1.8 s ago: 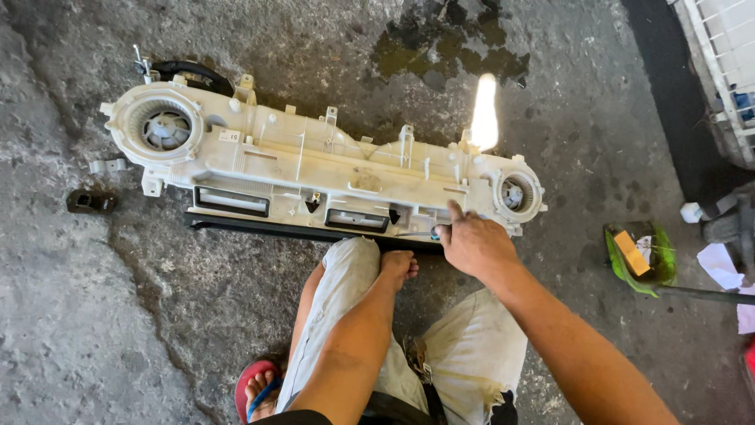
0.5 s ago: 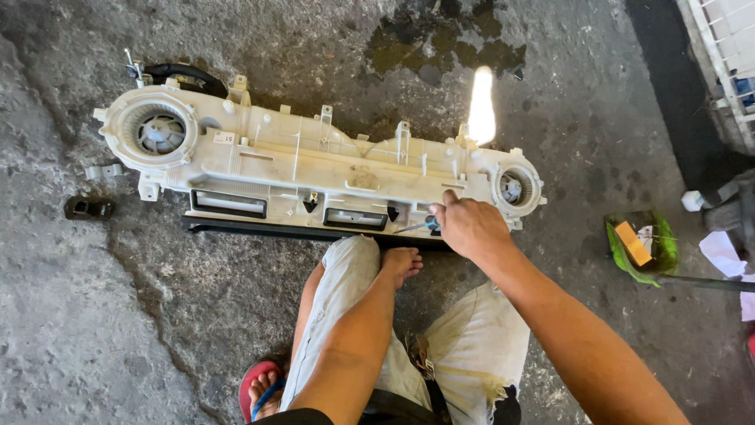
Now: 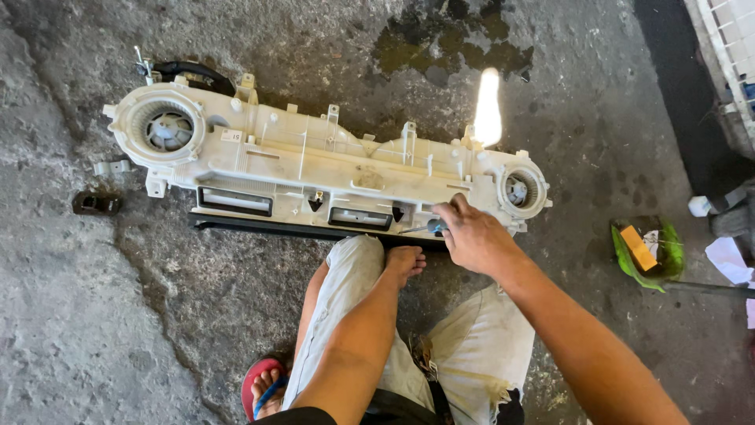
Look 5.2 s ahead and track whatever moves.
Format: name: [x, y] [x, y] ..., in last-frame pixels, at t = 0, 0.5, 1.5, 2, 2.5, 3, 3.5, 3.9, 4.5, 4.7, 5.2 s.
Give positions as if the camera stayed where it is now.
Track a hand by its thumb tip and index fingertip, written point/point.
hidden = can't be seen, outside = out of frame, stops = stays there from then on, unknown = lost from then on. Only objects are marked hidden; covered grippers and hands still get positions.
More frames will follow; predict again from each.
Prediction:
black-handled screwdriver: [433, 226] [433, 225] [503, 301] [533, 332] [544, 348] [555, 349] [569, 297] [564, 277] [561, 269] [563, 264] [563, 223]
handful of small screws: hidden hidden [423, 263] [456, 262] [461, 274] [476, 273] [457, 271] [424, 268] [420, 269] stops
left hand: [423, 243]/[427, 245] [423, 242]/[426, 246] [436, 249]/[436, 248] [467, 244]/[469, 247] [475, 254]/[472, 263] [488, 256]/[489, 262] [467, 259]/[471, 257] [434, 253]/[436, 251] [428, 255]/[430, 253] [428, 254]/[430, 252] [421, 255]/[427, 258]
right hand: [442, 221]/[447, 203] [448, 228]/[450, 213] [517, 324]/[533, 308] [545, 361]/[558, 350] [556, 381]/[568, 368] [566, 382]/[580, 369] [573, 326]/[588, 314] [569, 301]/[581, 288] [567, 293]/[578, 280] [571, 287]/[579, 273] [579, 219]/[588, 204]

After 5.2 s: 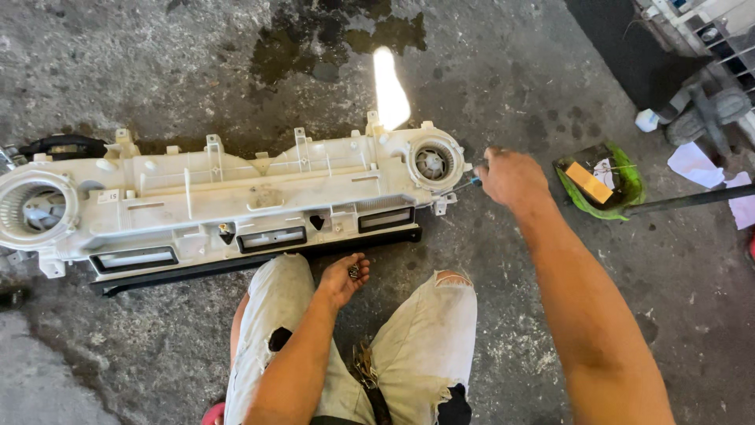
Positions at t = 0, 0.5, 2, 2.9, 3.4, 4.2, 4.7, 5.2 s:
handful of small screws: [354, 272] [352, 270] [356, 270] [359, 235] [373, 234] [380, 230] [359, 235] [366, 231]
left hand: [354, 254]/[363, 256] [352, 253]/[361, 252] [355, 254]/[364, 252] [359, 222]/[368, 218] [373, 220]/[381, 217] [379, 215]/[390, 215] [369, 214]/[375, 216] [369, 216]/[377, 215]
right hand: [482, 174]/[490, 156] [491, 156]/[509, 127] [485, 154]/[500, 140] [485, 157]/[503, 131] [487, 163]/[505, 139] [484, 160]/[500, 149] [503, 163]/[519, 164] [486, 162]/[509, 151]

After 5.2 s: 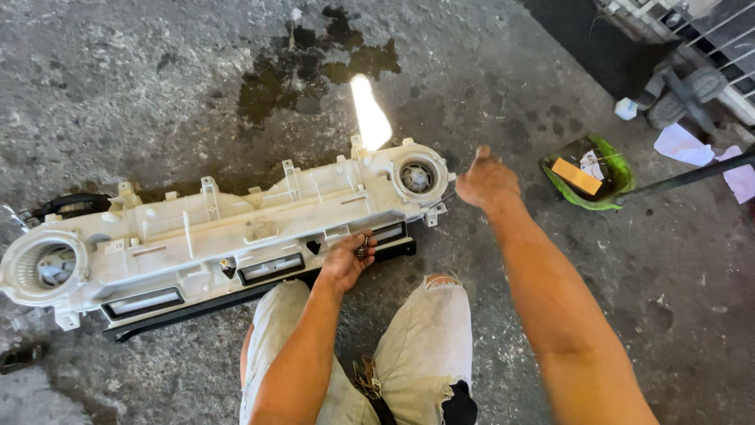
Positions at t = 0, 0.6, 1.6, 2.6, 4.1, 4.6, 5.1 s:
black-handled screwdriver: [454, 195] [458, 192] [468, 196] [455, 319] [449, 241] [441, 240] [441, 228]
handful of small screws: [361, 250] [362, 252] [362, 249] [382, 271] [358, 281] stops
left hand: [362, 236]/[370, 233] [366, 237]/[368, 232] [368, 233]/[371, 231] [384, 247]/[390, 256] [359, 260]/[364, 266] stops
right hand: [466, 171]/[487, 157] [468, 171]/[486, 163] [486, 174]/[501, 190] [492, 352]/[492, 336] [473, 246]/[474, 232] [461, 243]/[464, 230] [456, 224]/[463, 194]

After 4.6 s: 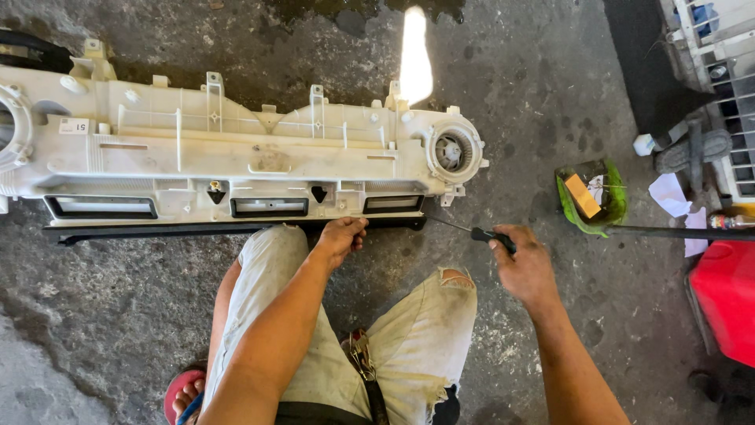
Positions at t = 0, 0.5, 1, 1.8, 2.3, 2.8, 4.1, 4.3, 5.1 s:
black-handled screwdriver: [472, 231] [473, 218] [476, 210] [462, 216] stops
handful of small screws: [355, 241] [354, 239] [348, 235] [348, 234] [341, 234] [342, 234] [341, 229] [339, 225] [335, 227]
left hand: [364, 221]/[365, 226] [363, 219]/[365, 224] [355, 212]/[360, 219] [356, 214]/[361, 220] [350, 213]/[355, 218] [350, 213]/[356, 218] [345, 210]/[353, 212] [344, 208]/[351, 210] [342, 209]/[348, 206]
right hand: [494, 243]/[498, 228] [492, 220]/[509, 191] [495, 204]/[512, 169] [473, 213]/[480, 199] [466, 203]/[478, 208] [470, 211]/[474, 208] [464, 202]/[480, 203] [467, 219]/[476, 217] [477, 226]/[484, 213]

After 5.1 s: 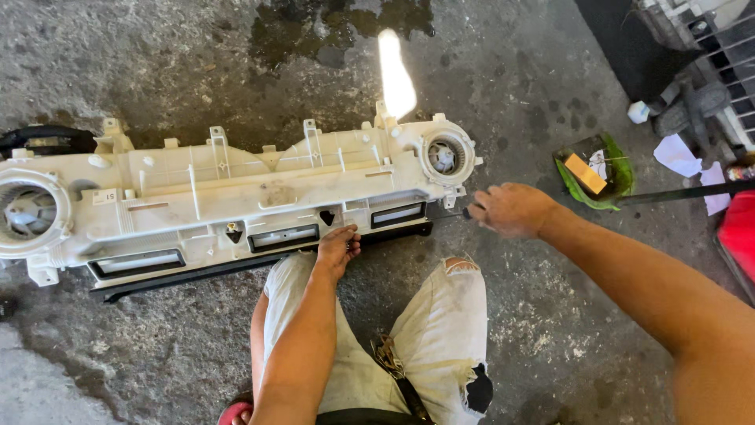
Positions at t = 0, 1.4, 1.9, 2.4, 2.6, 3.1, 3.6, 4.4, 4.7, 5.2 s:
black-handled screwdriver: [465, 214] [464, 222] [463, 214] [463, 214] [462, 216] [458, 215] [462, 216] [470, 292] [488, 283] [513, 276]
handful of small screws: [349, 246] [353, 250] [355, 251] [354, 250] [353, 248] [354, 249] [356, 250] [397, 237] [397, 224] [421, 213]
left hand: [353, 227]/[358, 224] [359, 232]/[363, 228] [360, 232]/[365, 229] [358, 232]/[362, 228] [357, 231]/[361, 227] [359, 232]/[363, 228] [364, 234]/[368, 231] [400, 208]/[401, 219] [397, 190]/[401, 202] [431, 188]/[433, 195]
right hand: [482, 221]/[487, 208] [484, 232]/[484, 220] [475, 222]/[479, 211] [475, 213]/[483, 207] [476, 225]/[480, 218] [471, 226]/[472, 221] [466, 216]/[474, 214] [487, 311]/[487, 298] [504, 306]/[506, 286] [541, 295]/[531, 291]

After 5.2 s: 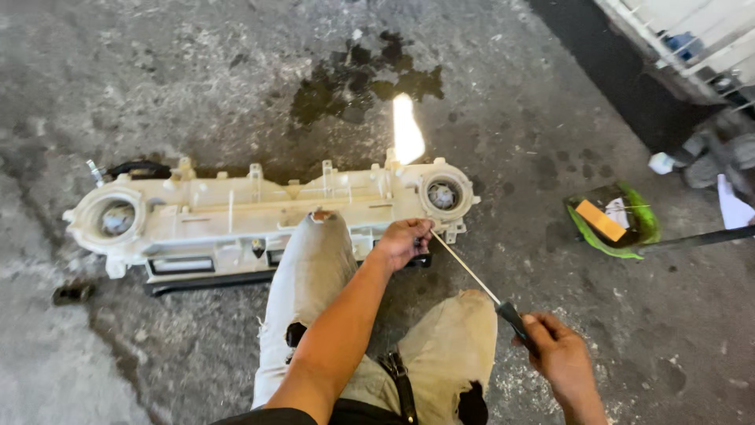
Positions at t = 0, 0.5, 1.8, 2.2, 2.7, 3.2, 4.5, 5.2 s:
black-handled screwdriver: [498, 303] [503, 273] [447, 192] [442, 188] [435, 181] [435, 177] [432, 159] [427, 166]
handful of small screws: [419, 243] [437, 228] [428, 229] [427, 229] [426, 228] [425, 229] hidden hidden
left hand: [427, 221]/[430, 228] [438, 210]/[445, 211] [427, 213]/[439, 215] [425, 215]/[438, 217] [423, 213]/[436, 215] [423, 215]/[435, 217] [408, 193]/[414, 192] [402, 186]/[407, 184]
right hand: [524, 323]/[518, 320] [518, 298]/[536, 290] [455, 215]/[457, 195] [455, 210]/[452, 190] [448, 197]/[445, 182] [448, 195]/[440, 178] [438, 158]/[443, 138] [433, 156]/[435, 148]

